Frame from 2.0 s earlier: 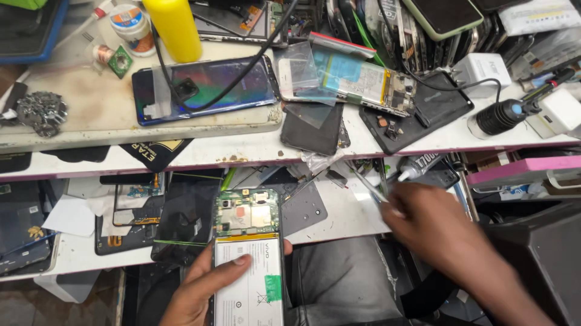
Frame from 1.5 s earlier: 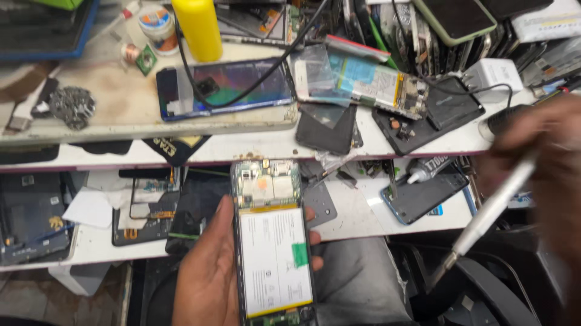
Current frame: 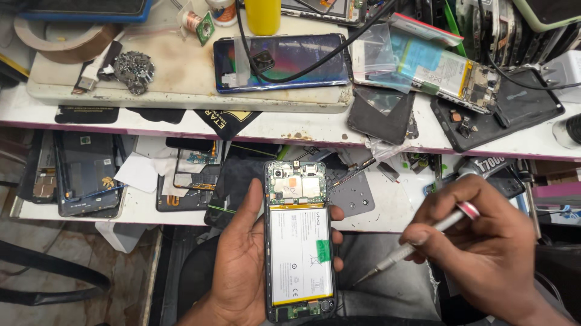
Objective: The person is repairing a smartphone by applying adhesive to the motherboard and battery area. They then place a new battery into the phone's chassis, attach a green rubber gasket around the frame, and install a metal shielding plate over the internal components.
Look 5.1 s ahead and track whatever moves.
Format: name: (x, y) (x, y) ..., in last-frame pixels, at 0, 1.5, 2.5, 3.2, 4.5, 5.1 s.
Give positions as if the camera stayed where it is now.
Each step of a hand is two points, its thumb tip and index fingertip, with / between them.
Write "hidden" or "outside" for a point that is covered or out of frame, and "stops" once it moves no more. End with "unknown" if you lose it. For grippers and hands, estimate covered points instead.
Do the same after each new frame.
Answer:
opened smartphone with green motherboard: (300, 242) (308, 249) (295, 253) (294, 237) (283, 242) (293, 248)
white phone battery with green tab: (300, 254) (312, 265) (301, 270) (304, 277) (406, 202) (399, 198)
silver screwdriver with red cap: (418, 242) (366, 269) (366, 262) (393, 284) (447, 172) (427, 174)
left hand: (249, 185)/(322, 192) (262, 209)/(322, 203) (237, 197)/(319, 207) (241, 202)/(316, 205) (218, 188)/(308, 193) (235, 192)/(322, 200)
right hand: (419, 224)/(435, 214) (337, 275)/(354, 263) (338, 267)/(343, 280) (340, 284)/(355, 280) (418, 206)/(424, 197) (416, 194)/(429, 187)

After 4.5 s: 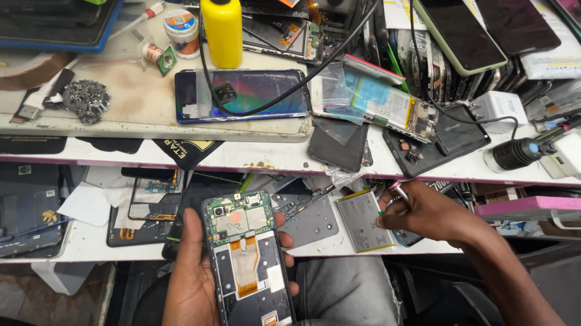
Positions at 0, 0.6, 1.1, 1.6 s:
opened smartphone with green motherboard: (249, 267) (258, 272) (261, 276) (283, 278)
silver screwdriver with red cap: (399, 192) (384, 194) (381, 199) (378, 292)
left hand: (183, 215)/(274, 216) (200, 218)/(286, 223) (216, 219)/(289, 226) (234, 230)/(307, 231)
right hand: (377, 225)/(382, 216) (376, 214)/(387, 206) (367, 207)/(379, 201) (326, 287)/(325, 257)

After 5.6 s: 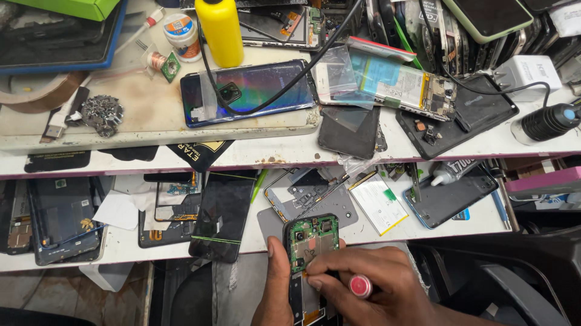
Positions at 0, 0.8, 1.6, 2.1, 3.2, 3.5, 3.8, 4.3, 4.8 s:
opened smartphone with green motherboard: (310, 276) (313, 287) (314, 290) (312, 291) (312, 293) (307, 286) (304, 280) (302, 283) (308, 286)
silver screwdriver with red cap: (361, 286) (370, 257) (364, 262) (368, 257) (362, 259) (369, 276) (356, 288) (358, 297) (342, 281)
left hand: (266, 239)/(330, 238) (275, 240)/(324, 245) (279, 243)/(322, 254) (273, 242)/(320, 251) (271, 248)/(325, 253) (261, 243)/(325, 246) (259, 238)/(321, 242) (259, 238)/(316, 237) (267, 250)/(304, 252)
right hand: (316, 281)/(315, 269) (321, 281)/(321, 279) (322, 283)/(323, 290) (320, 280)/(317, 281) (324, 286)/(326, 296) (320, 284)/(317, 273) (324, 292)/(319, 278) (325, 286)/(323, 277) (321, 291)/(317, 270)

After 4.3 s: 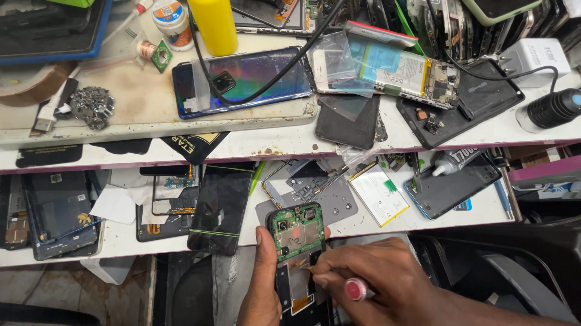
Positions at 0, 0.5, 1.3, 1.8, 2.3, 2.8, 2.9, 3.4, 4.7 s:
opened smartphone with green motherboard: (300, 273) (308, 275) (287, 260) (288, 257) (291, 265) (289, 261) (289, 260) (301, 267) (314, 267)
silver screwdriver with red cap: (358, 290) (342, 273) (358, 324) (353, 289) (337, 263) (347, 260) (347, 264) (355, 262) (368, 288)
left hand: (256, 229)/(315, 226) (266, 240)/(304, 241) (235, 209)/(305, 209) (249, 206)/(298, 214) (279, 222)/(294, 233) (263, 213)/(294, 219) (260, 208)/(295, 217) (269, 219)/(314, 219) (280, 246)/(310, 238)
right hand: (324, 278)/(322, 269) (320, 283)/(315, 262) (325, 290)/(314, 277) (326, 282)/(321, 263) (325, 274)/(308, 256) (326, 273)/(320, 254) (325, 276)/(320, 261) (326, 268)/(326, 258) (321, 262)/(318, 245)

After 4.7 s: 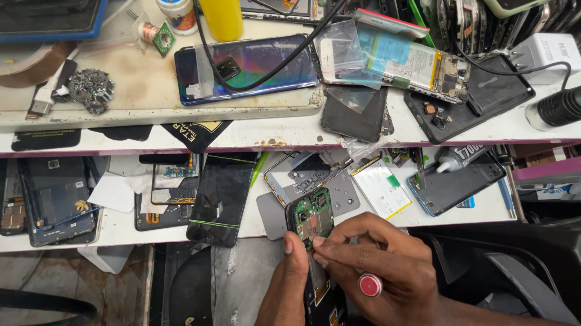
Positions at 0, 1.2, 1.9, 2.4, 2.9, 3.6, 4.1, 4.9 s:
silver screwdriver with red cap: (370, 285) (374, 259) (388, 271) (386, 268) (385, 265) (387, 265) (387, 271) hidden
left hand: (280, 241)/(310, 234) (262, 236)/(291, 222) (281, 236)/(308, 221) (277, 235)/(310, 222) (270, 222)/(309, 215) (271, 227)/(311, 219) (265, 232)/(310, 221) (279, 262)/(311, 229)
right hand: (322, 258)/(320, 241) (328, 258)/(334, 241) (325, 264)/(326, 241) (325, 264)/(325, 241) (324, 262)/(328, 243) (329, 258)/(331, 245) (330, 260)/(324, 239) (328, 263)/(323, 243)

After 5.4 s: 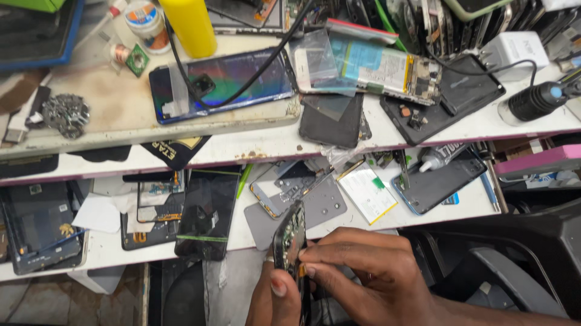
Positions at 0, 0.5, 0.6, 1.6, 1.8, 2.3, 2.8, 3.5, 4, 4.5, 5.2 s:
opened smartphone with green motherboard: (297, 270) (297, 271) (297, 270) (295, 272) (295, 272) (295, 271) (284, 278) (278, 276) (290, 286) (289, 289) (295, 296)
silver screwdriver with red cap: hidden (367, 271) (367, 272) (367, 275) (369, 274) (369, 271) hidden hidden hidden hidden (378, 161)
left hand: (269, 280)/(296, 236) (274, 272)/(298, 236) (275, 270)/(298, 236) (286, 266)/(302, 240) (288, 265)/(303, 241) (287, 257)/(304, 241) (270, 238)/(290, 241) (267, 248)/(280, 243) (281, 252)/(301, 247) (288, 259)/(300, 251) (307, 276)/(316, 269)
right hand: (312, 271)/(306, 254) (314, 267)/(304, 253) (313, 268)/(302, 251) (314, 274)/(304, 257) (314, 273)/(305, 255) (312, 269)/(305, 251) (311, 286)/(310, 270) (352, 187)/(357, 183) (361, 171)/(365, 174) (360, 174)/(361, 169) (323, 270)/(297, 261)

